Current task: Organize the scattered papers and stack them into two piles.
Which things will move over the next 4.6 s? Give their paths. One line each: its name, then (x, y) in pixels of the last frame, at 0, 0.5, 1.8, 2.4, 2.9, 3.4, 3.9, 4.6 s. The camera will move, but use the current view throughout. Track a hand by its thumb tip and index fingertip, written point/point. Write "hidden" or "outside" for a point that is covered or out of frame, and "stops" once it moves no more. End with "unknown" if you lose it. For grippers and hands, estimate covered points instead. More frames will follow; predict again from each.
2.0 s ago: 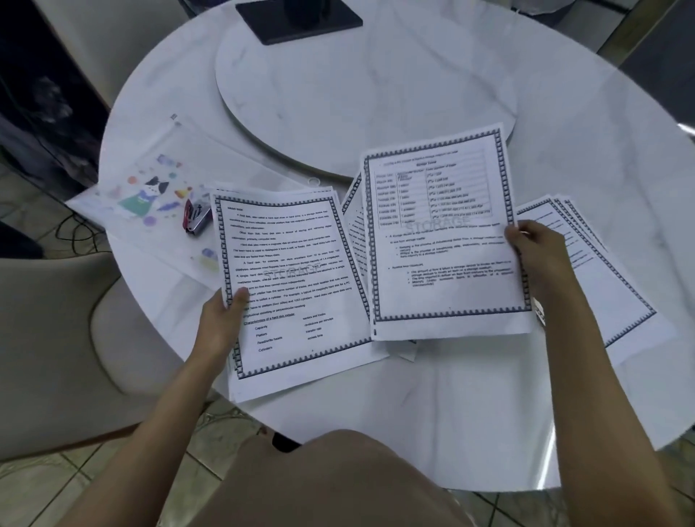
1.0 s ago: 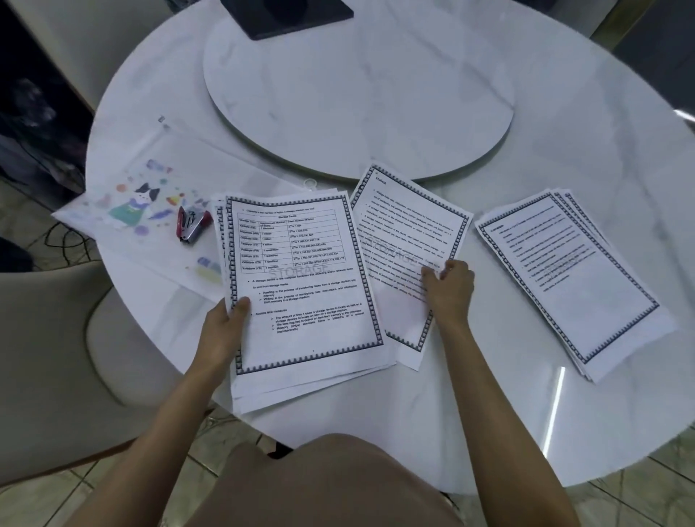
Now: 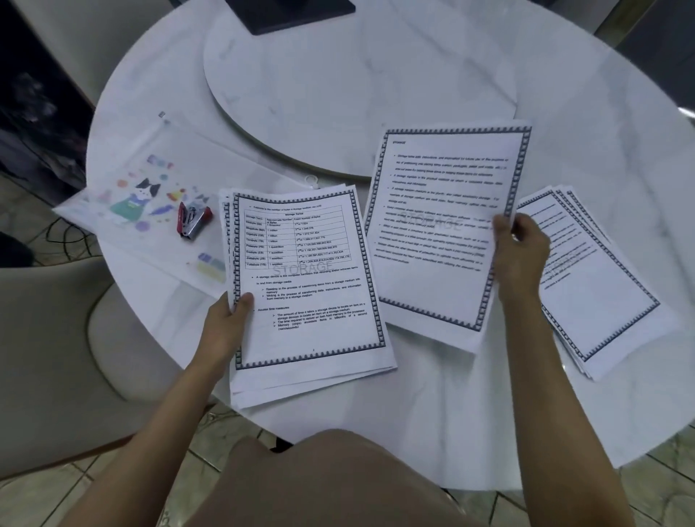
stack of bordered Storage papers: (306, 293) (307, 293) (332, 303) (392, 206) (412, 206) (413, 225) (403, 296) (397, 301)
bordered sheet with bullet text: (440, 230) (490, 189) (334, 308) hidden hidden hidden hidden hidden
left hand: (246, 291)/(252, 283) (249, 289)/(253, 279) (282, 294)/(284, 278) (326, 233)/(319, 209) (358, 262)/(347, 245) (358, 270)/(364, 258) (352, 313)/(350, 309) (331, 323)/(333, 311)
right hand: (498, 214)/(490, 220) (557, 187)/(559, 210) (402, 285)/(400, 280) (462, 223)/(459, 209) (459, 254)/(454, 240) (481, 255)/(473, 257) (470, 306)/(466, 313) (461, 315)/(466, 304)

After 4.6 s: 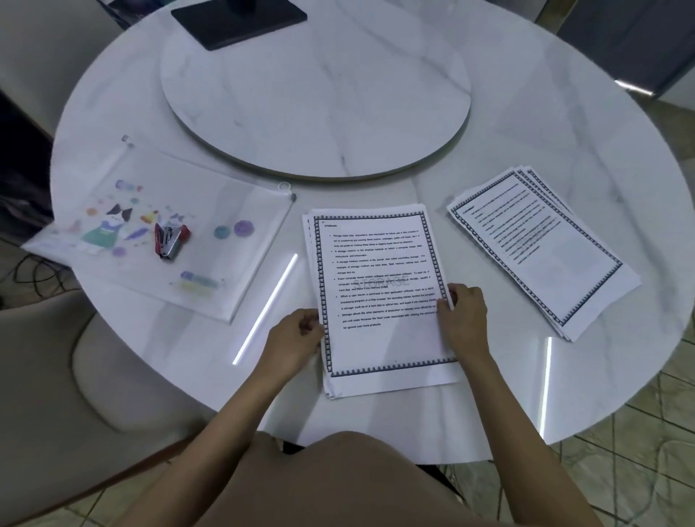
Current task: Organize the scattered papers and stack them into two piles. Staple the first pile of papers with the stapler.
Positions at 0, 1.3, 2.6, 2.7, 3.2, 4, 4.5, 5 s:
red mini stapler: (170, 240) (170, 240) (170, 240) (170, 240) (170, 240) (170, 240) (215, 220) (439, 244)
stack of bordered Storage papers: (382, 293) (398, 216) (367, 295) (369, 298) (368, 308) (374, 306) stops
left hand: (321, 322)/(322, 311) (343, 269)/(336, 265) (305, 274)/(310, 275) (307, 275)/(312, 279) (308, 272)/(309, 276) (209, 341)/(210, 334) (217, 313)/(221, 302) (281, 268)/(289, 268)
right hand: (444, 298)/(447, 287) (447, 257)/(445, 241) (426, 306)/(422, 305) (426, 307)/(421, 307) (425, 303)/(434, 296) (189, 234)/(135, 211) (209, 226)/(212, 209) (436, 232)/(431, 246)

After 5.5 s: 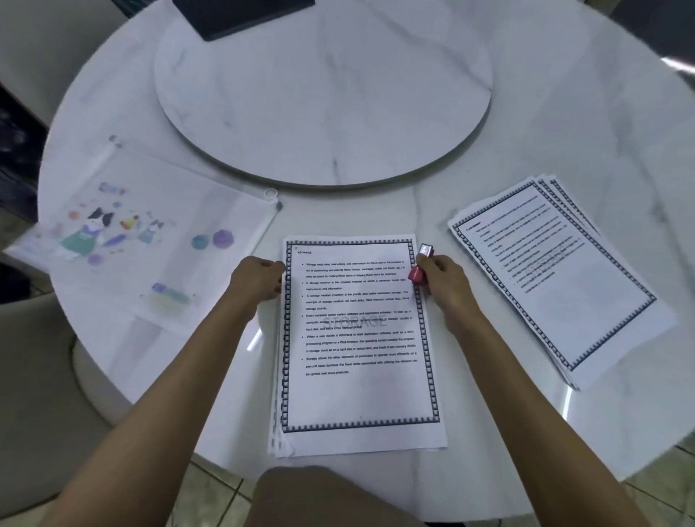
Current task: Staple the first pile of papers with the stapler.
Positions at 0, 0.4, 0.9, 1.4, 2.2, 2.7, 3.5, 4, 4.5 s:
red mini stapler: (421, 264) (429, 262) (403, 229) (360, 215) (342, 228) (343, 232) (345, 240) (346, 237) (342, 244)
stack of bordered Storage papers: (356, 337) (358, 338) (360, 338) (358, 337) (356, 340) (356, 341) (358, 345) (361, 359) (359, 359)
left hand: (281, 266)/(288, 276) (290, 262)/(295, 266) (291, 262)/(298, 261) (303, 266)/(312, 256) (308, 271)/(314, 263) (304, 270)/(311, 260) (305, 271)/(314, 260) (309, 275)/(318, 267) (309, 270)/(319, 262)
right hand: (420, 252)/(415, 262) (430, 252)/(422, 262) (409, 223)/(391, 220) (354, 217)/(344, 204) (340, 233)/(327, 219) (341, 237)/(326, 223) (339, 249)/(326, 234) (332, 254)/(326, 234) (329, 273)/(322, 242)

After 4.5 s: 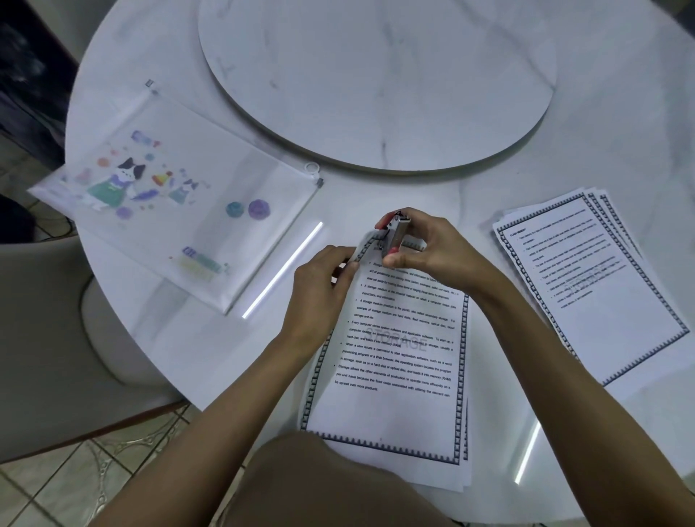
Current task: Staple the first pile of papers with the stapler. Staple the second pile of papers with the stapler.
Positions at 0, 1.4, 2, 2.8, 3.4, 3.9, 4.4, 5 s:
red mini stapler: (393, 235) (380, 235) (420, 273) (434, 298) (441, 291) stops
stack of bordered Storage papers: (393, 354) (386, 365) (379, 366) (398, 359) stops
stack of bordered Flash Memory papers: (592, 290) (592, 290) (592, 290) (592, 290) (563, 289) (570, 310) (578, 331) (635, 281)
left hand: (356, 257)/(367, 250) (345, 262)/(355, 261) (330, 274)/(328, 250) (441, 298)/(445, 274) (534, 276)/(506, 256) (526, 270)/(504, 269) (526, 287)/(517, 277) (581, 250)/(566, 240)
right hand: (379, 264)/(377, 231) (364, 258)/(364, 231) (413, 289)/(421, 261) (514, 274)/(519, 246) (631, 265)/(649, 259) (623, 280)/(625, 281) (645, 298)/(643, 291) outside

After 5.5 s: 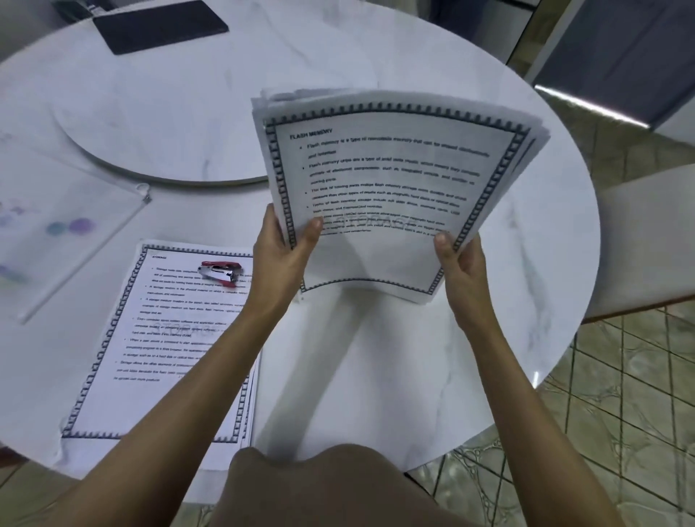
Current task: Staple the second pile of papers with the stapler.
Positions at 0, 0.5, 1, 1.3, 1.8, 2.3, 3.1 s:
left hand: (321, 217)/(306, 199) (318, 243)/(307, 226) (312, 251)/(310, 245) (315, 236)/(297, 212) (315, 125)/(290, 84) (304, 132)/(300, 129) (312, 153)/(311, 141)
right hand: (435, 231)/(440, 206) (431, 244)/(428, 225) (415, 254)/(417, 241) (428, 240)/(431, 228) (463, 172)/(455, 168) (464, 176)/(460, 170) (461, 186)/(453, 205)

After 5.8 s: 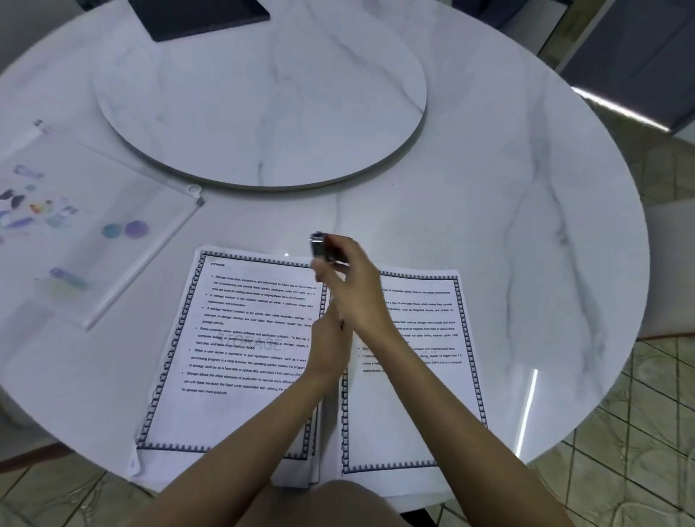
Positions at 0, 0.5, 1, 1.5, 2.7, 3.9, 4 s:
red mini stapler: (323, 250) (385, 300) (404, 297) (443, 275) (411, 256) (379, 262) (378, 262)
stack of bordered Flash Memory papers: hidden hidden (403, 370) (406, 367) (419, 370) (412, 370) (413, 370)
right hand: (313, 259)/(318, 236) (367, 299)/(365, 286) (369, 296)/(367, 286) (408, 271)/(399, 277) (377, 278)/(379, 248) (367, 284)/(356, 260) (366, 284)/(355, 261)

